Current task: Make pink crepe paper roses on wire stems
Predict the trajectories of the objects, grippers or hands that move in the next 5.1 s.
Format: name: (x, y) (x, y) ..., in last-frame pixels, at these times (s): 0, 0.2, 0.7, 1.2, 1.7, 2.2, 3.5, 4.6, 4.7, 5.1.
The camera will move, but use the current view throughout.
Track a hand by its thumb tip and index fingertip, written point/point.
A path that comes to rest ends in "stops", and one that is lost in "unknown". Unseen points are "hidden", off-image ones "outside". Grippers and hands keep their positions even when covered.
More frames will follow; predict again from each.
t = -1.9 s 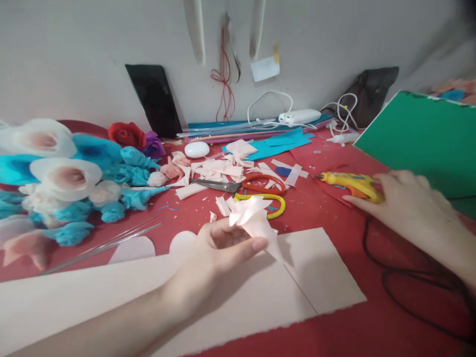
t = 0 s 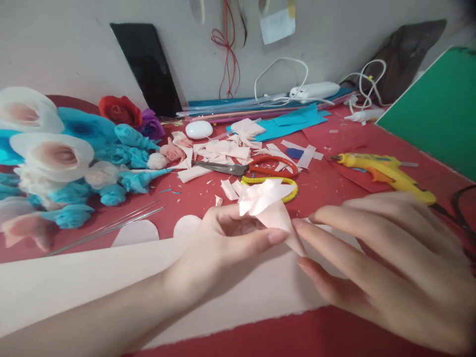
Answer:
pale pink crepe paper rose on wire stem: (269, 204) (270, 204) (263, 204) (260, 204) (258, 204) (254, 198) (260, 199) stops
left hand: (287, 232)/(292, 222) (287, 233)/(293, 223) (284, 230)/(290, 219) (283, 225)/(285, 217) (280, 225)/(286, 215) (277, 220)/(280, 215) (282, 220)/(281, 218) (282, 221)/(282, 223) stops
right hand: (307, 250)/(296, 229) (321, 243)/(317, 227) (319, 249)/(334, 257) (323, 260)/(327, 261) (325, 268)/(330, 264) (320, 276)/(320, 285) (314, 217)/(329, 204) (315, 241)/(335, 234) (316, 236)/(336, 233) (314, 213)/(317, 235)

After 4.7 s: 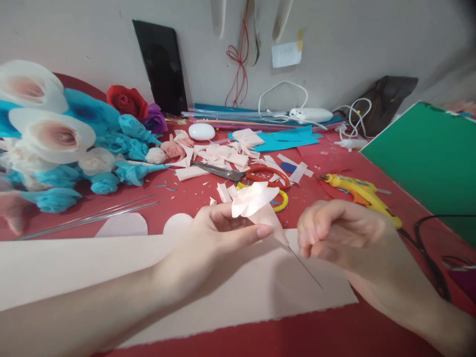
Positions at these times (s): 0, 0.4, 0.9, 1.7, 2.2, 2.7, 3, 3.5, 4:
pale pink crepe paper rose on wire stem: (257, 205) (257, 206) (257, 205) (296, 237) hidden hidden (328, 251) (327, 253) (325, 200)
left hand: (275, 226)/(272, 230) (276, 227)/(272, 228) (274, 226)/(270, 230) (294, 260)/(290, 262) unknown
right hand: (302, 244)/(319, 242) (302, 223)/(303, 243) (303, 208)/(314, 211) (296, 258)/(276, 250) (280, 260)/(278, 265) unknown

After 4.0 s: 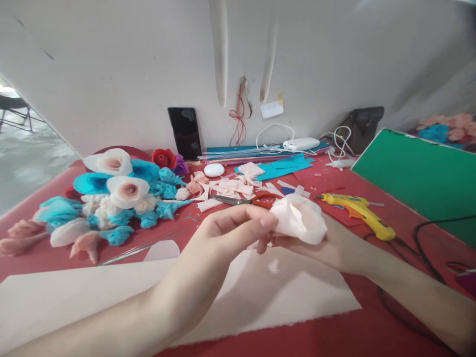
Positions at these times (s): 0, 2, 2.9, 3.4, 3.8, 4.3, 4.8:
pale pink crepe paper rose on wire stem: (298, 219) (303, 216) (296, 219) (297, 219) (291, 215) (292, 218) (296, 229)
left hand: (271, 214)/(272, 246) (271, 222)/(273, 222) (270, 243)/(284, 252) (276, 233)/(280, 233) (276, 226)/(282, 241) (289, 241)/(278, 234) (287, 239)/(274, 237)

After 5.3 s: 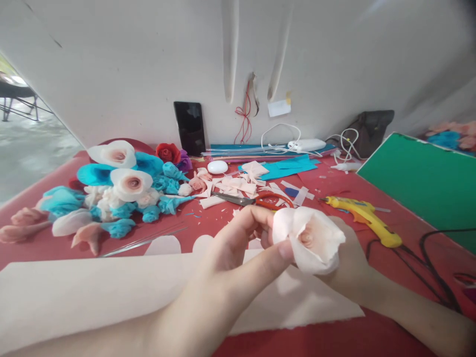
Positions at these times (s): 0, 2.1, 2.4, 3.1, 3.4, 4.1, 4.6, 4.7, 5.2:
pale pink crepe paper rose on wire stem: (307, 239) (313, 240) (313, 230) (298, 220) (283, 240) (278, 238) (288, 249) (295, 253) (275, 259)
left hand: (287, 242)/(286, 236) (279, 247)/(288, 229) (279, 236)/(286, 224) (255, 213)/(274, 210) (271, 254)/(279, 200) (280, 256)/(273, 184) (293, 285)/(285, 192) (298, 294)/(290, 191) (284, 271)/(298, 182)

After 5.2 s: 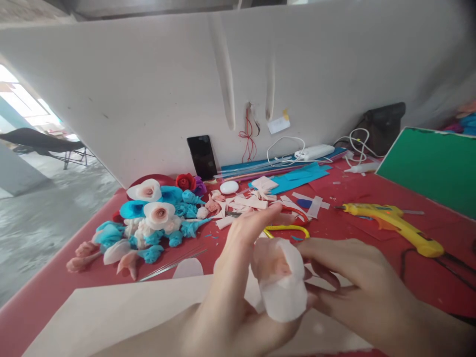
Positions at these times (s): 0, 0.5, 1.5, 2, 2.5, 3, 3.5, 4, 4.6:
pale pink crepe paper rose on wire stem: (280, 278) (290, 227) (280, 244) (324, 262) (308, 254) (304, 256) (303, 257) (305, 252) (306, 250)
left hand: (291, 289)/(285, 212) (287, 263)/(262, 196) (273, 251)/(277, 216) (279, 254)/(268, 197) (277, 239)/(285, 243) (276, 233)/(275, 248) (276, 231)/(275, 246) (275, 230)/(276, 240) (286, 242)/(289, 249)
right hand: (289, 270)/(305, 280) (284, 248)/(285, 258) (277, 270)/(272, 277) (298, 252)/(283, 251) (290, 253)/(279, 235) (287, 252)/(272, 237) (288, 253)/(273, 239) (294, 249)/(284, 247) (293, 253)/(280, 237)

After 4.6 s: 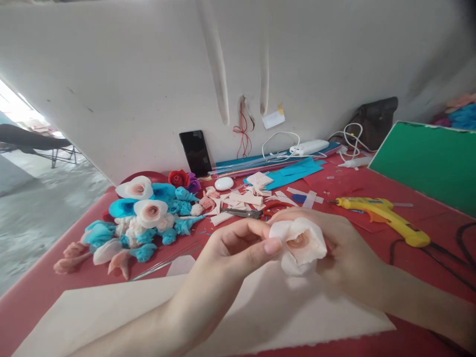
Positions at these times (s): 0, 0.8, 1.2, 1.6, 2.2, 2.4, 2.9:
pale pink crepe paper rose on wire stem: (298, 245) (304, 275) (304, 273) (307, 273) (298, 254) (299, 241) (309, 266)
left hand: (277, 237)/(280, 244) (271, 230)/(283, 241) (274, 236)/(279, 253) (284, 247)/(281, 258) (267, 231)/(271, 246) (265, 231)/(277, 235) (266, 229)/(283, 256)
right hand: (286, 248)/(272, 232) (303, 278)/(298, 274) (300, 279)/(300, 276) (304, 279)/(307, 273) (289, 261)/(293, 257) (295, 256)/(295, 259) (305, 270)/(312, 276)

